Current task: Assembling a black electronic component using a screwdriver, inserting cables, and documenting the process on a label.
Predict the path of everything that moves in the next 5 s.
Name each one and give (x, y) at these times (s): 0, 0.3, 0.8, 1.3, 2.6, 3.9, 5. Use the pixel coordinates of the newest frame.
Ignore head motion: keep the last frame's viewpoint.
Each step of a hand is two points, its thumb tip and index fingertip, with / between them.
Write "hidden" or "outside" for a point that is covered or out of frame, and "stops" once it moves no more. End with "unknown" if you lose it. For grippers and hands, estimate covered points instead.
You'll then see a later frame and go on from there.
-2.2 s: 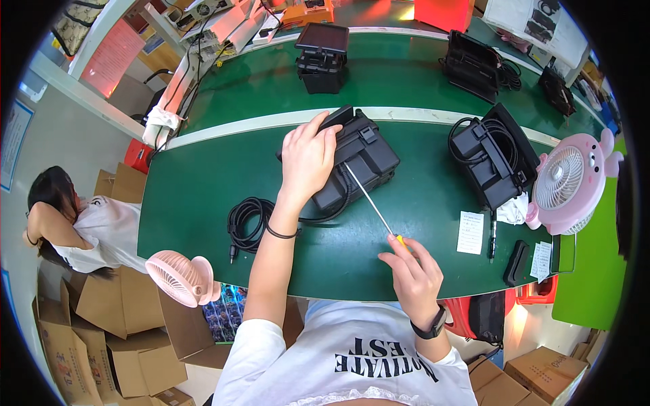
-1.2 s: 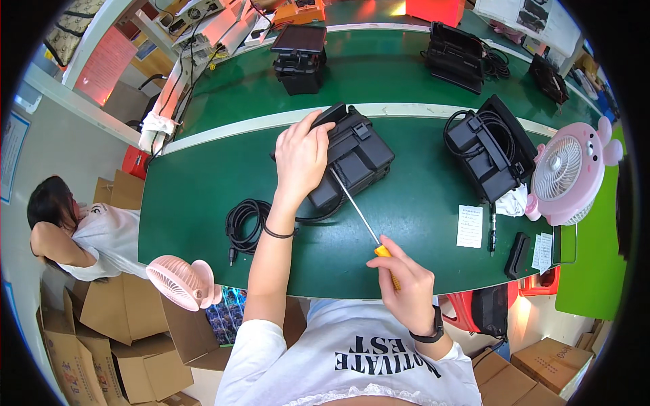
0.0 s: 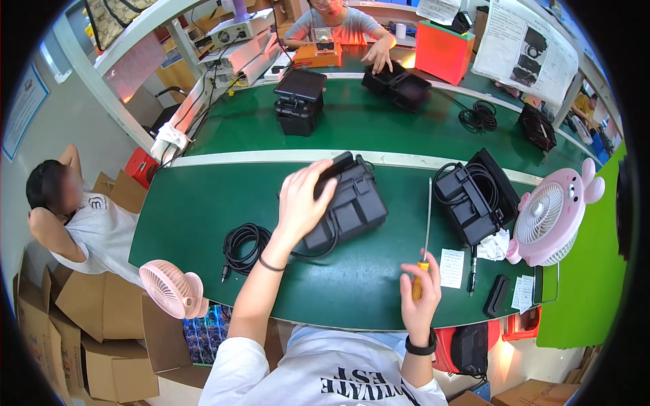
yellow-handled screwdriver: (425, 254) (415, 250) (421, 235) (409, 245) (404, 244) stops
black plastic case with solar panel: (345, 201) (333, 263) (347, 270) (293, 268) (167, 215) stops
black plastic case with solar panel: (300, 101) (300, 101) (300, 101) (300, 101) (268, 100) (331, 238) (344, 251)
left hand: (331, 184)/(327, 164) (338, 294)/(329, 285) (337, 318)/(307, 259) (301, 302)/(240, 272) (275, 125)/(258, 113) (301, 252)/(280, 215) (292, 269)/(274, 257)
right hand: (404, 279)/(403, 269) (409, 271)/(406, 253) (418, 262)/(413, 250) (401, 264)/(402, 249) (400, 269)/(394, 267) (391, 273)/(393, 263) (382, 287)/(391, 264)

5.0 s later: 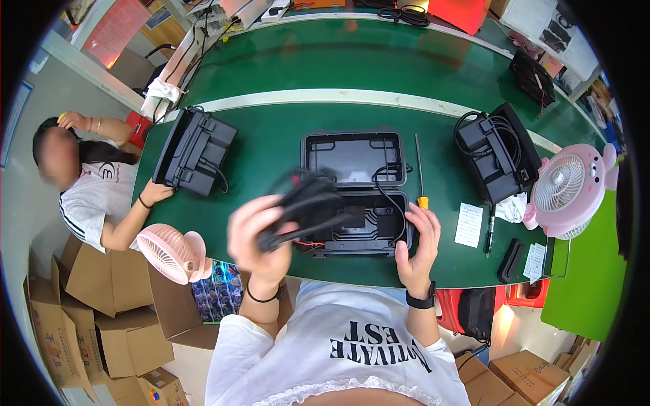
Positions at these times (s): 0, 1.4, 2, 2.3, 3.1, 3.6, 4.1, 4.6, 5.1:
coiled black cable: (303, 208) (251, 202) stops
left hand: (299, 221)/(278, 209) (320, 229)/(322, 203) (337, 225)/(333, 220) (328, 223)/(325, 225) (341, 261)/(337, 243) (344, 225)/(295, 197) (341, 226)/(316, 203) (315, 206)/(292, 188) (318, 210)/(293, 168)
right hand: (398, 240)/(407, 214) (399, 236)/(406, 212) (401, 238)/(405, 216) (409, 172)/(411, 152) (406, 180)/(419, 159) (394, 223)/(414, 199) (380, 233)/(408, 207) (381, 232)/(409, 203) (388, 220)/(408, 208)

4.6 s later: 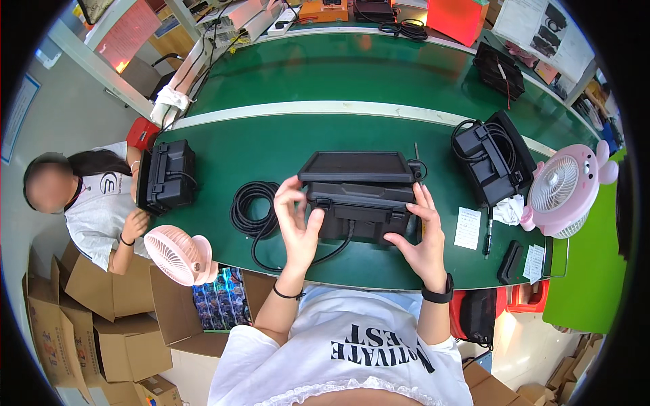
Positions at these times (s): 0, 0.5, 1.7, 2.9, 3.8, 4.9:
left hand: (322, 209)/(300, 193) (324, 213)/(300, 175) (312, 204)/(299, 178) (305, 205)/(292, 178) (305, 209)/(291, 178) (316, 201)/(301, 173)
right hand: (384, 235)/(411, 207) (390, 224)/(409, 212) (389, 213)/(402, 187) (452, 261)/(456, 253) (452, 254)/(455, 246) (403, 235)/(411, 210)

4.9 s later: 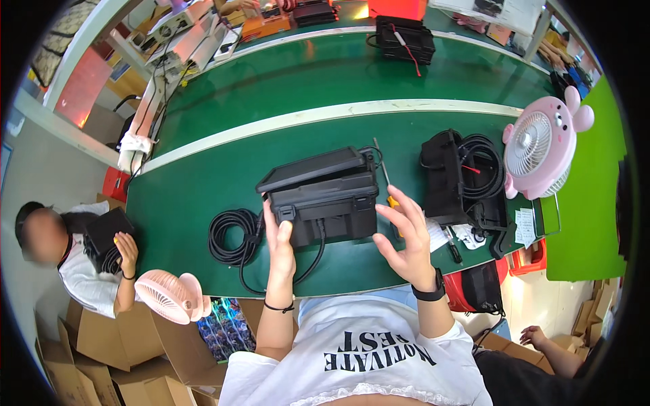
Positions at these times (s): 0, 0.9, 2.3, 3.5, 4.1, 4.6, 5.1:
yellow-handled screwdriver: (389, 191) (389, 191) (379, 218) (359, 228) (342, 240) (338, 237) (395, 204)
black plastic case with solar panel: (323, 197) (318, 191) (316, 167) (317, 165) (316, 165) (315, 161) (281, 167)
left hand: (284, 220)/(267, 194) (299, 211)/(252, 188) (287, 145)/(283, 130) (283, 145)/(281, 131) (283, 147)/(281, 132) (283, 143)/(279, 129) (260, 147)/(252, 131)
right hand: (377, 234)/(379, 208) (355, 198)/(371, 167) (392, 241)/(391, 236) (373, 254)/(367, 241) (360, 273)/(347, 255) (346, 265)/(336, 254) (389, 242)/(382, 226)

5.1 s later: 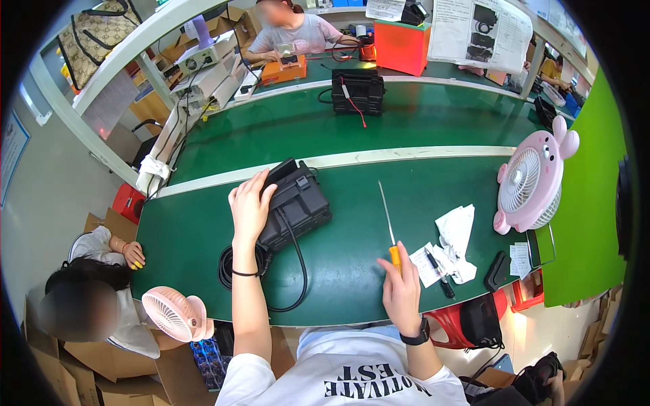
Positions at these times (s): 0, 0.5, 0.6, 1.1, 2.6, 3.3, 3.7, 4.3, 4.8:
black plastic case with solar panel: (291, 205) (287, 211) (294, 221) (303, 259) (317, 275) (307, 288) (299, 289) (280, 264) (274, 248)
left hand: (274, 185)/(267, 170) (287, 245)/(288, 227) (287, 257)/(290, 241) (275, 291)/(267, 280) (275, 286)/(274, 268) (280, 305)/(254, 273) (273, 313)/(242, 283) (245, 285)/(241, 269) (244, 271)/(235, 256)
right hand: (388, 277)/(381, 262) (388, 271)/(383, 259) (385, 273)/(380, 259) (359, 245)/(363, 225) (365, 254)/(371, 245) (367, 267)/(383, 269) (356, 271)/(368, 275) (378, 263)/(376, 259) (385, 263)/(382, 258)

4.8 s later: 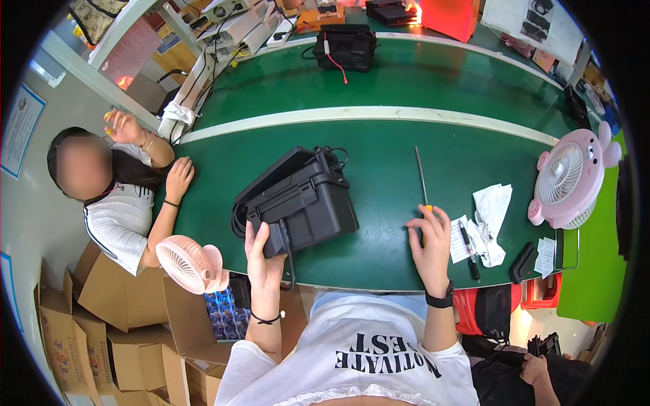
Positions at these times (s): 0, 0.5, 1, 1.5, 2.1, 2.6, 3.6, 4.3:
black plastic case with solar panel: (299, 201) (238, 155) (242, 144) stops
black plastic case with solar panel: (345, 48) (345, 48) (345, 48) (335, 53) (350, 67) (402, 168) (419, 214) (387, 198)
left hand: (264, 223)/(256, 207) (215, 176)/(201, 181) (331, 117)/(312, 100) (302, 75)/(281, 64) (345, 94)/(340, 85) (340, 211)/(334, 195) (330, 248)/(301, 194) (382, 217)/(395, 186)
right hand: (414, 231)/(412, 225) (415, 236)/(411, 233) (423, 235)/(418, 232) (420, 234)/(418, 233) (426, 231)/(422, 230) (430, 232)/(426, 231) (418, 231)/(418, 221) (423, 240)/(420, 234)

